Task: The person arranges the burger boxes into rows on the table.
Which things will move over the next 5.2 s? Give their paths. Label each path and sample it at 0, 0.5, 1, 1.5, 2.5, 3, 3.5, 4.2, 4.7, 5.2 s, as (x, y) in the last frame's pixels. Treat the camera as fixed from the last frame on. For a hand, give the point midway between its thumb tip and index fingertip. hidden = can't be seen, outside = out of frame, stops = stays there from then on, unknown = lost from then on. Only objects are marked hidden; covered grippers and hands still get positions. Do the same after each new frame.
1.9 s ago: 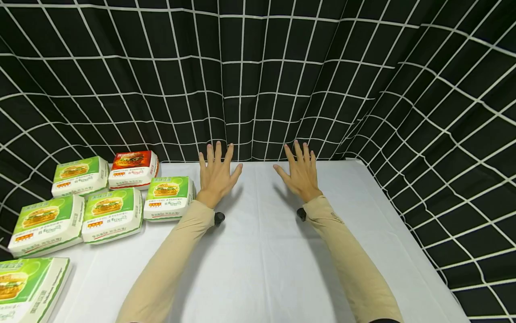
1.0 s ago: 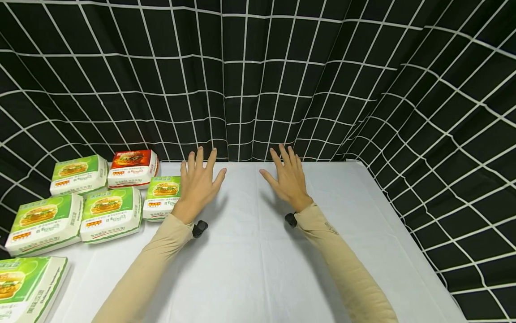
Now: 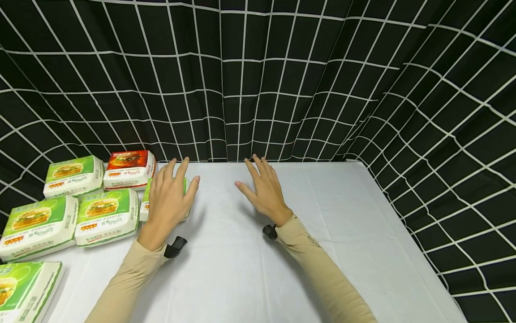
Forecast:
green and white burger box: (164, 198) (164, 198) (164, 198) (164, 198) (176, 199) (183, 196) (191, 193) (212, 190) (221, 191) (233, 190)
left hand: (197, 169) (181, 175) (176, 183) (168, 192) (172, 198) (178, 195) (185, 198) (205, 196) (214, 198) (226, 197)
right hand: (246, 171) (237, 177) (220, 183) (201, 194) (196, 203) (203, 200) (212, 198) (233, 196) (242, 196) (252, 195)

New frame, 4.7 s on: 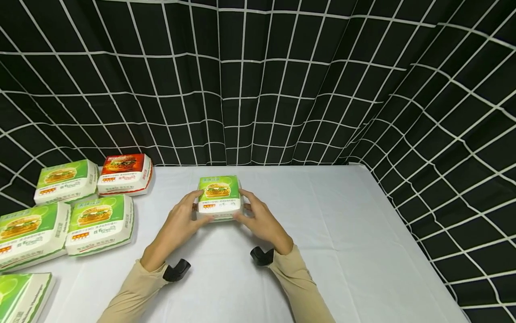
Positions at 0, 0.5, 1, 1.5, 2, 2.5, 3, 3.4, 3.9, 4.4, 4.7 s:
green and white burger box: (219, 196) (232, 196) (243, 193) (260, 190) (274, 188) (288, 187) (294, 185) (296, 183) stops
left hand: (212, 204) (225, 203) (237, 202) (252, 198) (266, 197) (279, 196) (284, 197) (286, 199) stops
right hand: (241, 202) (252, 200) (263, 198) (278, 194) (295, 193) (309, 191) (316, 190) (319, 189) (320, 188) (323, 187) (324, 186)

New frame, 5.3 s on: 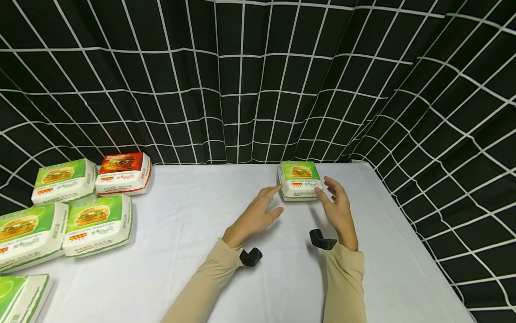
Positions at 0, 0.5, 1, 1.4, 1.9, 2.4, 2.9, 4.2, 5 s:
green and white burger box: (98, 223) (98, 223) (98, 223) (98, 223) (98, 223) (98, 223) (98, 223) (98, 223) (109, 224)
left hand: (287, 196) (271, 194) (246, 193) (224, 193) (197, 196) (171, 199) (151, 201) (104, 205) (98, 213)
right hand: (326, 183) (314, 180) (297, 180) (283, 182) (253, 190) (223, 199) (204, 204) (155, 223) (142, 227)

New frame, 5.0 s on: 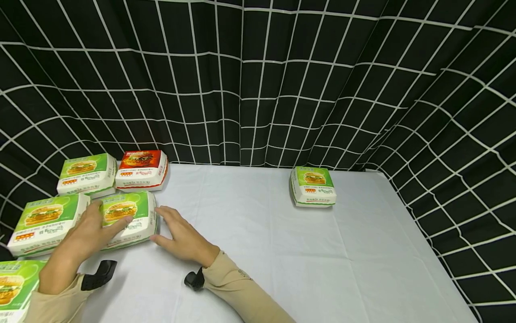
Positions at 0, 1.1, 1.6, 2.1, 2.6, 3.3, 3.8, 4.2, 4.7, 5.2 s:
green and white burger box: (127, 218) (147, 213) (162, 214) (176, 214) (194, 216) (219, 225) (233, 224) (248, 225) (266, 229) (284, 230)
left hand: (118, 207) (139, 204) (153, 203) (167, 205) (183, 212) (209, 229) (225, 229) (238, 229) (256, 233) (274, 234)
right hand: (158, 222) (174, 216) (187, 217) (199, 219) (217, 221) (241, 231) (256, 231) (270, 230) (289, 230) (307, 229)

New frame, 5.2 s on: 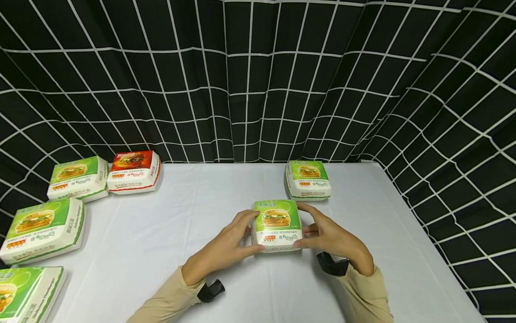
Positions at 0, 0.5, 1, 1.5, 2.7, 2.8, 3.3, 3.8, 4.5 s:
green and white burger box: (277, 225) (295, 224) (311, 227) (318, 227) (323, 225) stops
left hand: (268, 230) (284, 230) (298, 233) (306, 232) (308, 233) unknown
right hand: (301, 224) (318, 222) (329, 222) (337, 222) (342, 220) (342, 220) (344, 209) (329, 203) (292, 204)

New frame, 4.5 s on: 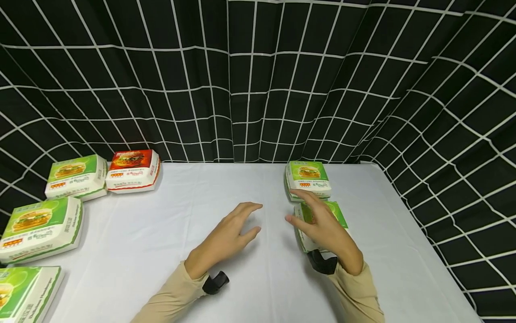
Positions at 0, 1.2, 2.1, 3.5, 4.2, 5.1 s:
red and white burger box: (133, 170) (133, 170) (133, 170) (140, 172) (149, 173) (166, 172)
left hand: (266, 217) (211, 192) (155, 172) (136, 172) (143, 172) (159, 172)
right hand: (293, 204) (247, 192) (210, 183) (172, 183) (169, 183) (188, 179)

